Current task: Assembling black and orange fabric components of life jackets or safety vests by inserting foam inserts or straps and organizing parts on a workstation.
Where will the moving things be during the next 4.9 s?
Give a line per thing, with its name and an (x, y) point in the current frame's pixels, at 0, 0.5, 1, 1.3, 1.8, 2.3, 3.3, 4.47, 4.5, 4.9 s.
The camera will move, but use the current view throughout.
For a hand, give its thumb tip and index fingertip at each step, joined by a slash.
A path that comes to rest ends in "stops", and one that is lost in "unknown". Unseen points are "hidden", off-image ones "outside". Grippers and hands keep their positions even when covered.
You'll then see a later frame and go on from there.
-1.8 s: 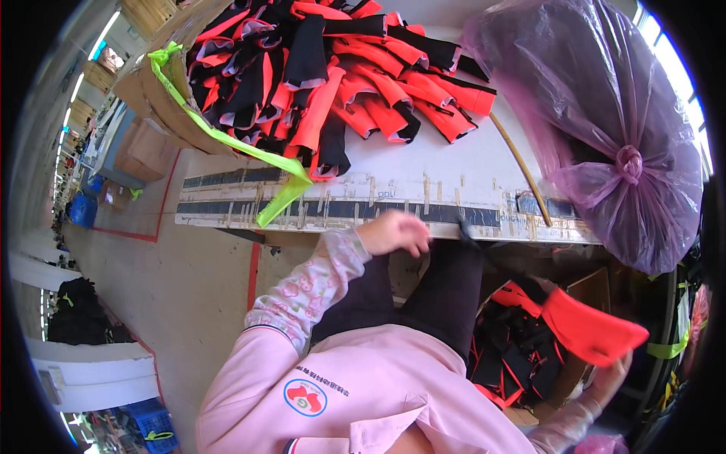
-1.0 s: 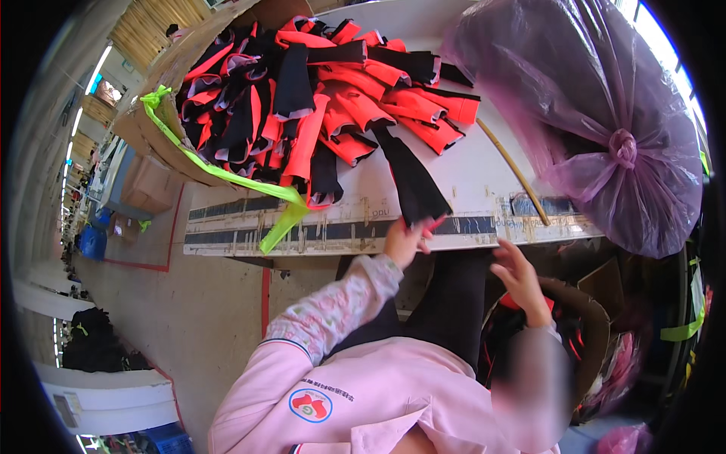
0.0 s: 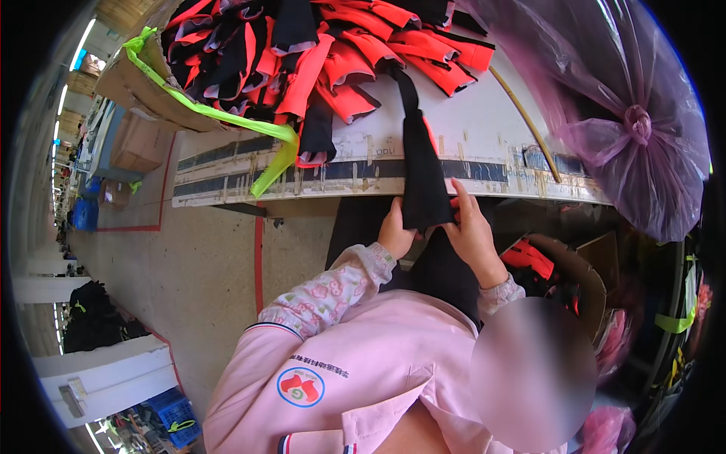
black and orange fabric sleeve with strap: (424, 176) (409, 172) (408, 166) (410, 168) (433, 159) (429, 156) (434, 156) (434, 165) (435, 166) (425, 161)
wooden stick: (529, 123) (529, 123) (529, 123) (529, 123) (529, 123) (529, 123) (521, 113) (465, 250) (463, 243) (440, 209)
left hand: (421, 219)/(415, 205) (413, 213)/(421, 209) (413, 200)/(417, 193) (409, 202)/(421, 200) (441, 199)/(446, 188) (433, 188)/(451, 197) (437, 187)/(452, 197) (439, 203)/(451, 208) stops
right hand: (453, 222)/(458, 186) (437, 217)/(437, 195) (437, 211)/(422, 171) (437, 213)/(422, 176) (434, 169)/(441, 126) (419, 168)/(429, 130) (553, 172)/(552, 157) (494, 302)/(489, 315) (490, 295)/(486, 308) (451, 229)/(446, 244)

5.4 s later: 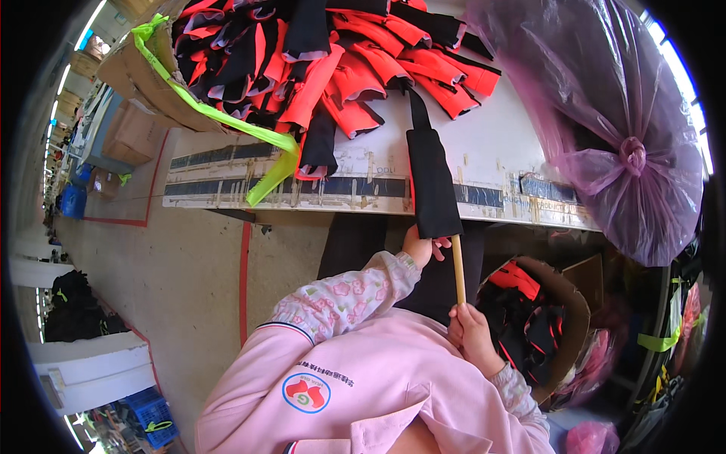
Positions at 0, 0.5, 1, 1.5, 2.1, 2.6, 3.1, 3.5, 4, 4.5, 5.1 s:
black and orange fabric sleeve with strap: (433, 184) (438, 185) (398, 147) (425, 169) (418, 177) (416, 179) stops
wooden stick: (457, 255) (440, 241) (495, 252) (520, 152) (520, 152) (520, 152) (527, 140) (599, 120) (616, 124) (617, 111) (617, 92)
large pink plastic bag of foam inserts: (601, 119) (601, 119) (601, 119) (601, 119) (600, 126) (606, 118) (613, 109) (621, 106) (616, 109) (613, 109) (610, 94)
left hand: (437, 224)/(447, 232) (435, 227)/(442, 236) (413, 189)/(424, 196) (424, 210)/(432, 221) (424, 221)/(429, 232) stops
right hand: (464, 303)/(454, 314) (441, 253)/(431, 264) (515, 292)/(515, 293) (576, 156)/(575, 155) (583, 142)/(585, 131) (568, 136)/(570, 138) (549, 188)/(549, 192) (603, 159)/(596, 156) (607, 138)/(602, 137) (652, 120)/(650, 119) (630, 116)/(626, 111)

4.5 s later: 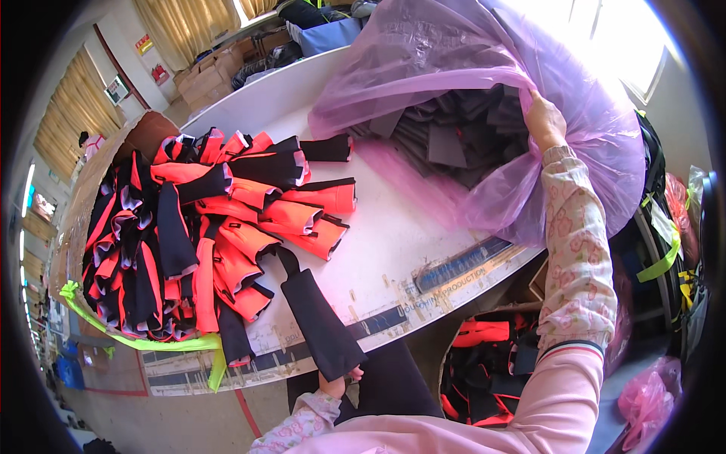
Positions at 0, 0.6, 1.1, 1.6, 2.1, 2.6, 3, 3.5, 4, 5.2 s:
black and orange fabric sleeve with strap: (321, 323) (320, 325) (325, 329) (325, 332) (326, 328) (326, 330) (326, 320) (326, 318) (326, 315) (313, 306)
wooden stick: (488, 134) (476, 119) (437, 124) (405, 130) (362, 135) (391, 144) (447, 222) (414, 247) stops
large pink plastic bag of foam inserts: (490, 123) (471, 123) (468, 125) (455, 122) (464, 121) (462, 123) (505, 224) stops
gray foam insert: hidden hidden hidden hidden hidden hidden (429, 153) (433, 151) (369, 292) (365, 439)
left hand: (343, 358)/(354, 363) (343, 359)/(354, 363) (350, 364)/(357, 364) (352, 368)/(357, 365) (351, 365)/(358, 364) (355, 366)/(359, 363) (349, 358)/(357, 361) (342, 353)/(356, 355) (343, 349)/(356, 351) (306, 342)/(319, 329)
right hand: (535, 105)/(533, 104) (503, 136)/(496, 131) (395, 115)/(391, 114) (438, 122)/(440, 124) (399, 138)/(395, 138) (424, 148)/(426, 149) (473, 257)/(464, 238) (447, 157)/(465, 152) (400, 306)/(408, 298) (402, 416)/(381, 409)

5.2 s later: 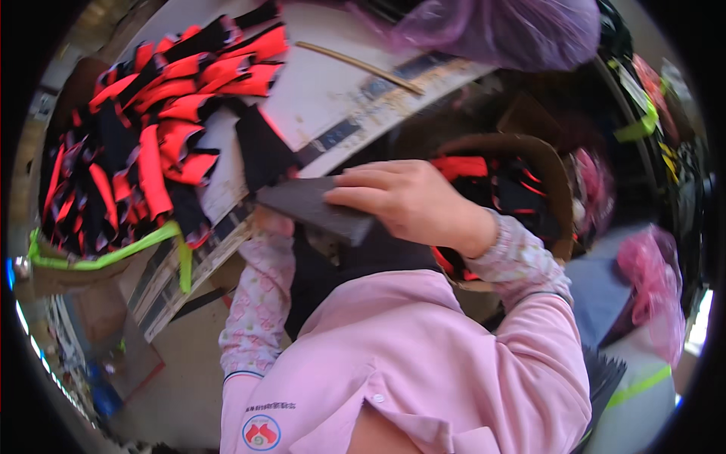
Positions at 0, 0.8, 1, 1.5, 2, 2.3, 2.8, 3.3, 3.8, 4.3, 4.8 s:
black and orange fabric sleeve with strap: (263, 148) (271, 148) (281, 146) (292, 154) (288, 159) (294, 156) (285, 160) (275, 160) (268, 165) (265, 166) (278, 180)
gray foam insert: (318, 207) (282, 229) (297, 210) (299, 201) hidden hidden hidden hidden hidden hidden hidden
left hand: (264, 190)/(275, 173) (294, 178)/(298, 165) (299, 176)/(306, 167) (314, 187)/(318, 177) (324, 192)/(331, 188) (317, 191)/(328, 188) (313, 201)/(316, 193) (312, 195)/(320, 191) (306, 198)/(304, 191) (295, 204)/(309, 205) (310, 208)/(323, 215)
right hand: (377, 209)/(344, 195) (373, 226)/(336, 205) (369, 217)/(341, 195) (329, 204)/(326, 194) (316, 198)/(303, 188) (312, 200)/(304, 188) (318, 221)/(324, 218) (313, 204)/(304, 198) (314, 212)/(289, 194) (300, 215)/(287, 190) (240, 173)/(238, 137)

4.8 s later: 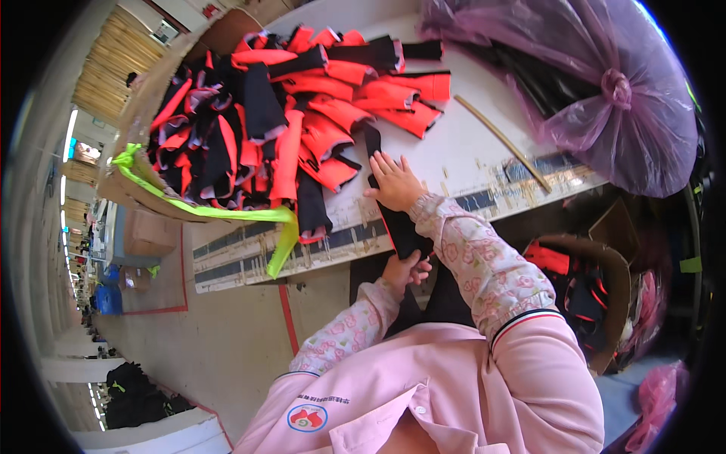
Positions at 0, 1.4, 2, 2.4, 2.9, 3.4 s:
black and orange fabric sleeve with strap: (312, 210) (406, 227) (432, 199) stops
left hand: (420, 251)/(427, 261) (400, 260)/(404, 256) (425, 240)/(427, 233) (425, 238)/(432, 238) (430, 234)/(444, 237) (434, 236)/(441, 233)
right hand: (370, 195)/(378, 161) (603, 263)/(605, 236) (445, 240)/(449, 202) (450, 240)/(450, 208) (459, 233)/(449, 211) (453, 241)/(447, 214)

